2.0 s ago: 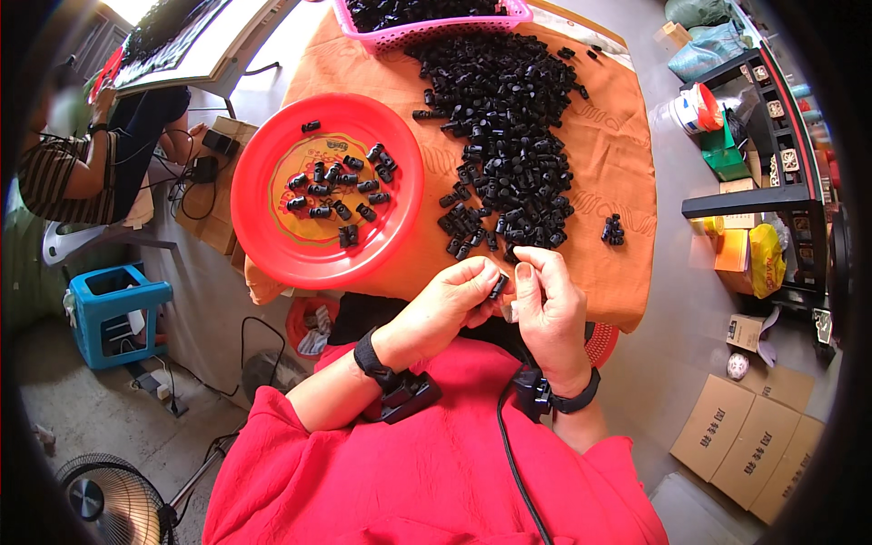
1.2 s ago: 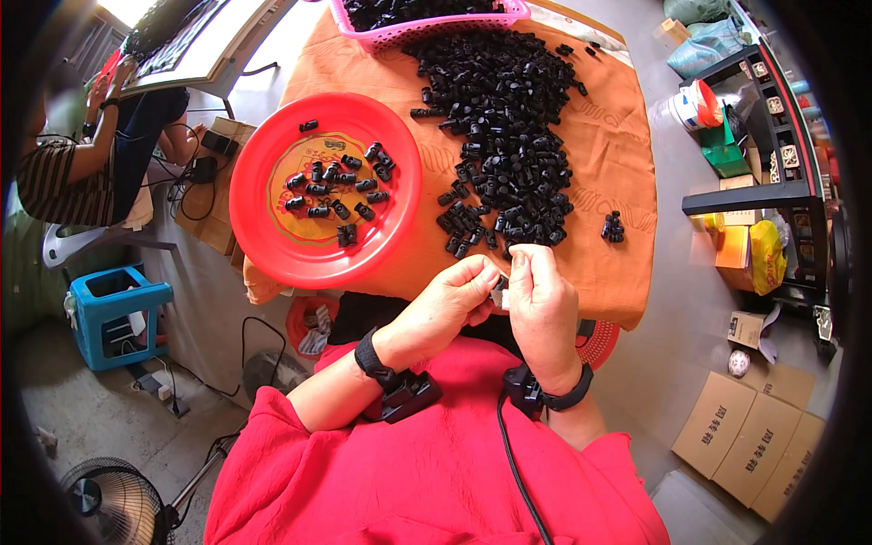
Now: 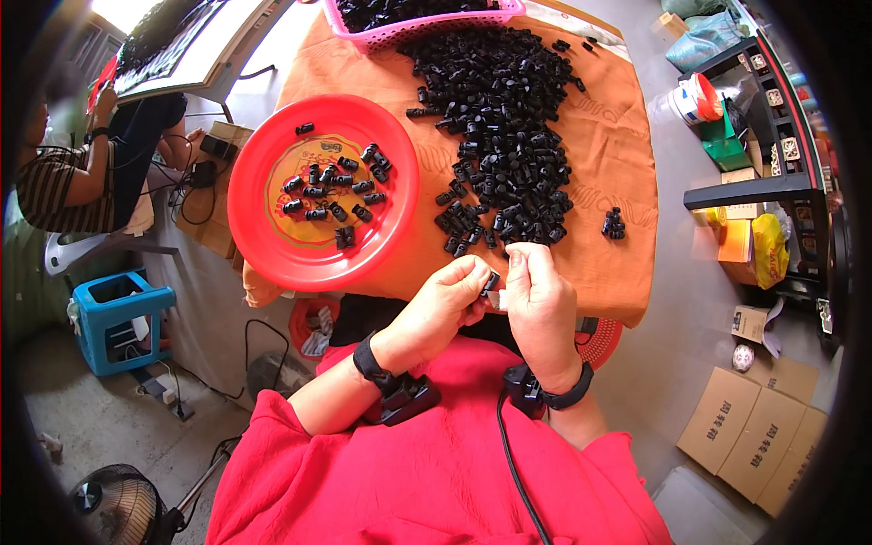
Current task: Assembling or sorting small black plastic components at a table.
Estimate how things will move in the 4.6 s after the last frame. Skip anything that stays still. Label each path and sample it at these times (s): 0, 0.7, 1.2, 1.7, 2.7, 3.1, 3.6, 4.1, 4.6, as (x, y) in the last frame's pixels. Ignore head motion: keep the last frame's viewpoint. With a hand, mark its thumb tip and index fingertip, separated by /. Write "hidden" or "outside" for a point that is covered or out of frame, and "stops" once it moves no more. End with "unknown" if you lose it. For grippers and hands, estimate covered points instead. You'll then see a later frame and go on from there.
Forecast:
small metal trimming blade: (499, 301) (498, 298) (498, 297) (495, 296) (491, 322) (529, 300) (534, 305) (530, 301) (516, 319)
black plastic connector: (489, 285) (491, 285) (492, 283) (488, 283) (479, 297) (462, 268) hidden hidden hidden
left hand: (484, 266)/(491, 283) (485, 266)/(490, 284) (485, 267)/(491, 283) (482, 265)/(489, 284) (482, 274)/(483, 291) (455, 243)/(473, 262) (501, 253)/(487, 234) (476, 246)/(497, 255) (483, 272)/(504, 260)
right hand: (513, 258)/(513, 254) (510, 259)/(508, 256) (510, 258)/(507, 255) (506, 258)/(504, 255) (485, 283)/(492, 281) (531, 256)/(526, 267) (541, 261)/(537, 271) (536, 257)/(531, 264) (519, 274)/(516, 271)

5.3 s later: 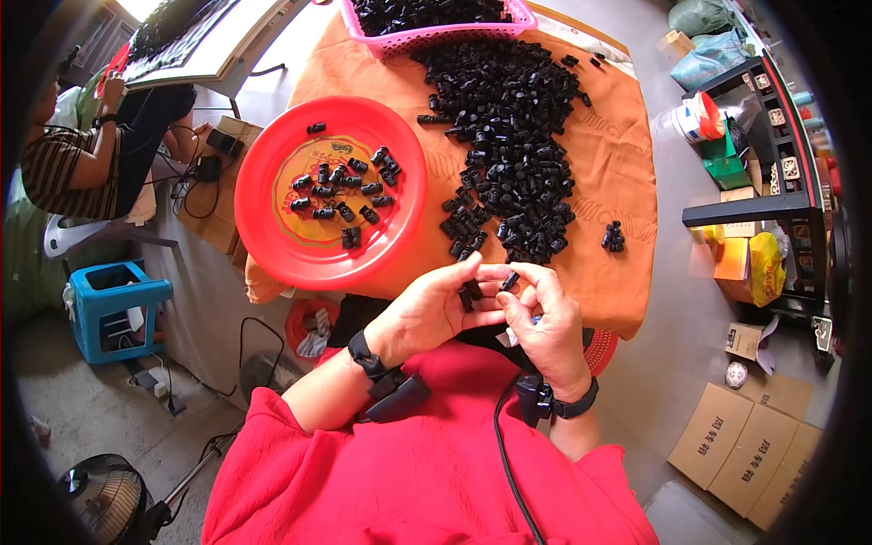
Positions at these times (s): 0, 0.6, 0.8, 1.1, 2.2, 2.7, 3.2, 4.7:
small metal trimming blade: (508, 338) (505, 346) (507, 344) (507, 335) (496, 306) (494, 306) (530, 301) (514, 316)
black plastic connector: (510, 282) (497, 289) (498, 289) (496, 297) (498, 290) (494, 292) (484, 296) (473, 297)
left hand: (476, 262)/(502, 271) (487, 277)/(497, 281) (488, 277)/(493, 285) (491, 283)/(493, 295) (490, 277)/(497, 294) (486, 280)/(489, 297) (481, 282)/(484, 298) (466, 273)/(478, 290)
right hand: (501, 301)/(513, 268) (494, 308)/(502, 269) (500, 303)/(506, 272) (508, 287)/(506, 286) (514, 272)/(514, 266) (512, 275)/(513, 268) (547, 264)/(543, 258) (518, 274)/(514, 283)

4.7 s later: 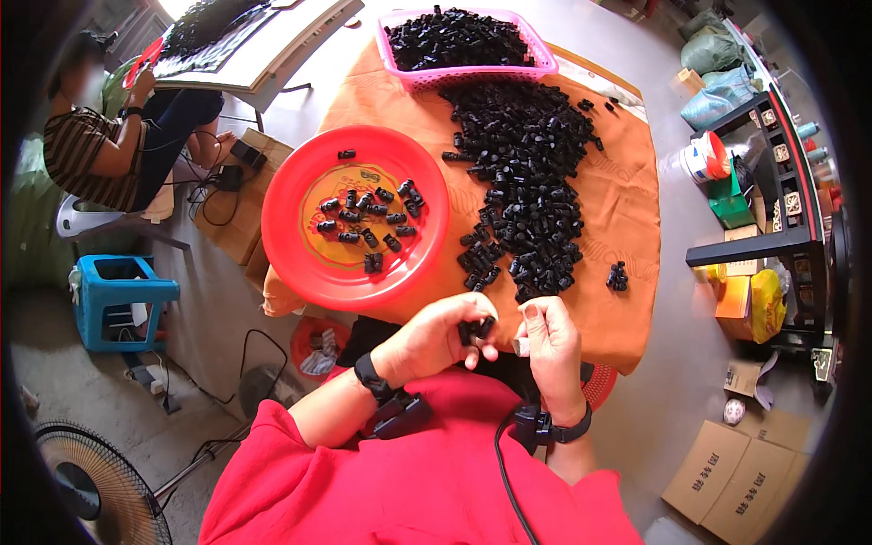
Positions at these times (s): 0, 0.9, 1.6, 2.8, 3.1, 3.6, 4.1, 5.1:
small metal trimming blade: (522, 347) (534, 344) (514, 368) (504, 375) (507, 376) (504, 377) (507, 371) (503, 342)
black plastic connector: hidden (492, 290) (517, 317) (505, 325) stops
left hand: (481, 305)/(490, 321) (511, 288)/(503, 287) (501, 311)/(514, 313) (494, 311)/(502, 321) (495, 313)/(507, 326) stops
right hand: (528, 308)/(524, 316) (543, 308)/(536, 311) (519, 331)/(527, 319) (502, 345)/(513, 309) (502, 342)/(516, 307) (498, 346)/(513, 311) (506, 331)/(511, 325) (524, 312)/(526, 301)

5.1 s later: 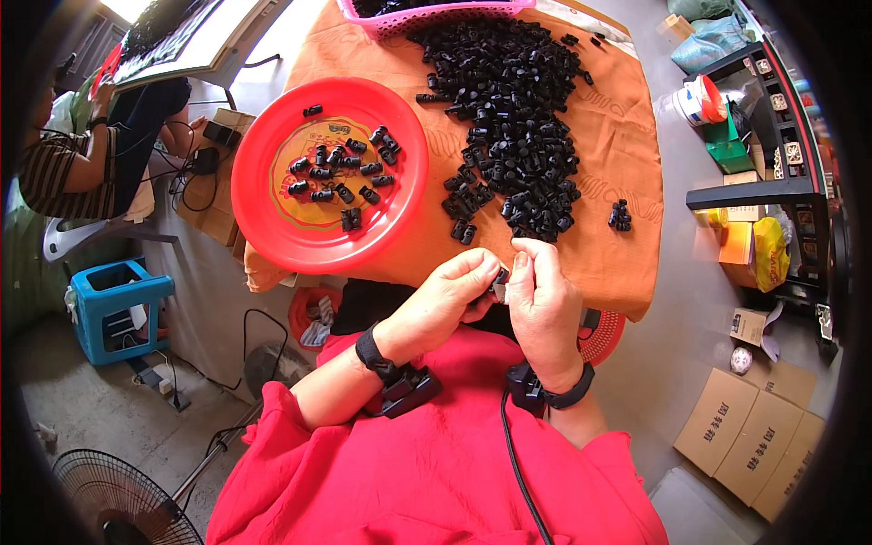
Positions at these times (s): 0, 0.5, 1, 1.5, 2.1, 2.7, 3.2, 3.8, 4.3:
small metal trimming blade: (500, 293) (499, 293) (498, 293) (497, 289) (547, 262) (500, 294) (498, 293) (508, 303) (506, 304)
left hand: (492, 258)/(502, 278) (491, 259)/(498, 277) (490, 258)/(497, 277) (489, 259)/(491, 276) (490, 264)/(490, 283) (489, 262)/(492, 280) (489, 262)/(492, 279) (489, 253)/(493, 274) (494, 243)/(493, 263)
right hand: (520, 258)/(522, 245) (517, 258)/(517, 248) (515, 258)/(515, 249) (517, 258)/(516, 247) (568, 237)/(561, 228) (516, 258)/(516, 250) (514, 259)/(514, 253) (508, 263)/(509, 256) (503, 261)/(503, 256)

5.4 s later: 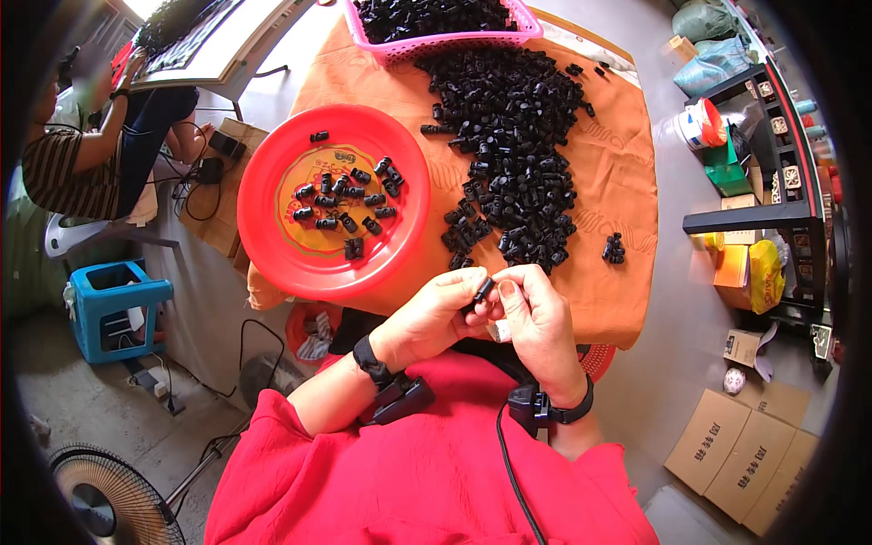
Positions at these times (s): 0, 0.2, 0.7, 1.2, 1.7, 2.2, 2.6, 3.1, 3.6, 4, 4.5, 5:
small metal trimming blade: (499, 331) (496, 329) (501, 325) (498, 312) (497, 312) (533, 305) (535, 306) (535, 310) (531, 313) (532, 315) (518, 340) (511, 343)
black plastic connector: hidden hidden hidden hidden hidden hidden hidden hidden hidden (494, 276) (506, 297) (503, 302)
left hand: (483, 278)/(489, 296) (481, 276)/(486, 294) (483, 273)/(487, 296) (486, 277)/(488, 298) (485, 280)/(489, 298) (415, 230)/(421, 244) (362, 197)/(348, 165) (388, 204)/(381, 177) (469, 285)/(477, 266) (502, 290)/(505, 273) (496, 306)/(503, 299) (492, 294)/(501, 307)
right hand: (504, 284)/(497, 288) (499, 286)/(494, 289) (507, 280)/(502, 284) (515, 272)/(514, 271) (516, 274)/(515, 274) (549, 268)/(541, 269) (550, 269)/(543, 271) (549, 273)/(541, 273) (549, 277)/(540, 279) (548, 278)/(541, 277) (527, 294)/(521, 286) (515, 297)/(511, 296)

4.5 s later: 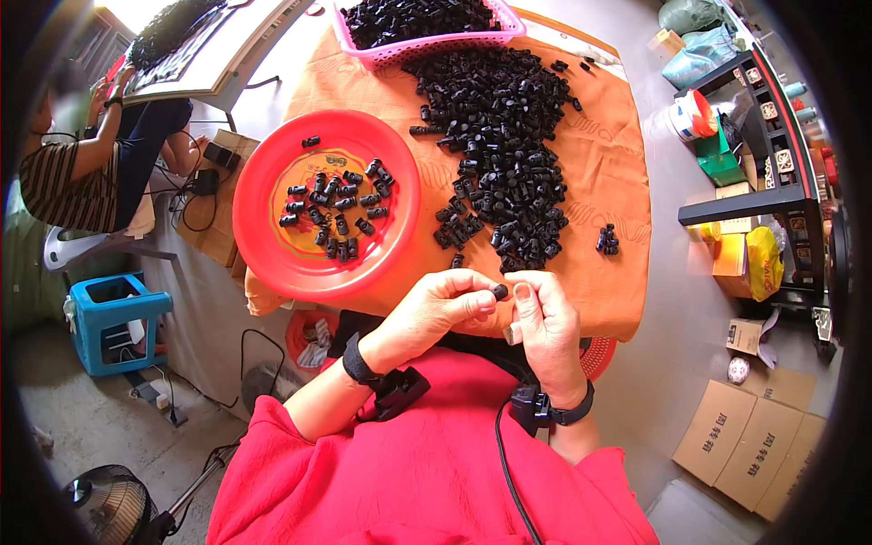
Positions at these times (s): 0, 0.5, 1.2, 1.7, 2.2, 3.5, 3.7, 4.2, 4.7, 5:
small metal trimming blade: (514, 334) (507, 337) (508, 332) (505, 339) (493, 349) (495, 344) (488, 351) stops
black plastic connector: (500, 292) (497, 297) (497, 303) (492, 300) (489, 294) (483, 311) (483, 303) stops
left hand: (491, 301)/(497, 294) (485, 289)/(496, 302) (485, 293)/(495, 311) (483, 290)/(489, 303) (479, 284)/(487, 297) (481, 296)/(480, 310) (475, 290)/(478, 302) (467, 288)/(485, 299) (466, 289)/(481, 301) (472, 291)/(479, 306)
right hand: (521, 287)/(514, 280) (508, 291)/(505, 290) (508, 289)/(506, 301) (501, 298)/(502, 290) (483, 315)/(494, 280) (491, 302)/(492, 301) (479, 318)/(488, 291) (478, 320)/(484, 280) (474, 322)/(483, 290) (474, 318)/(485, 295)

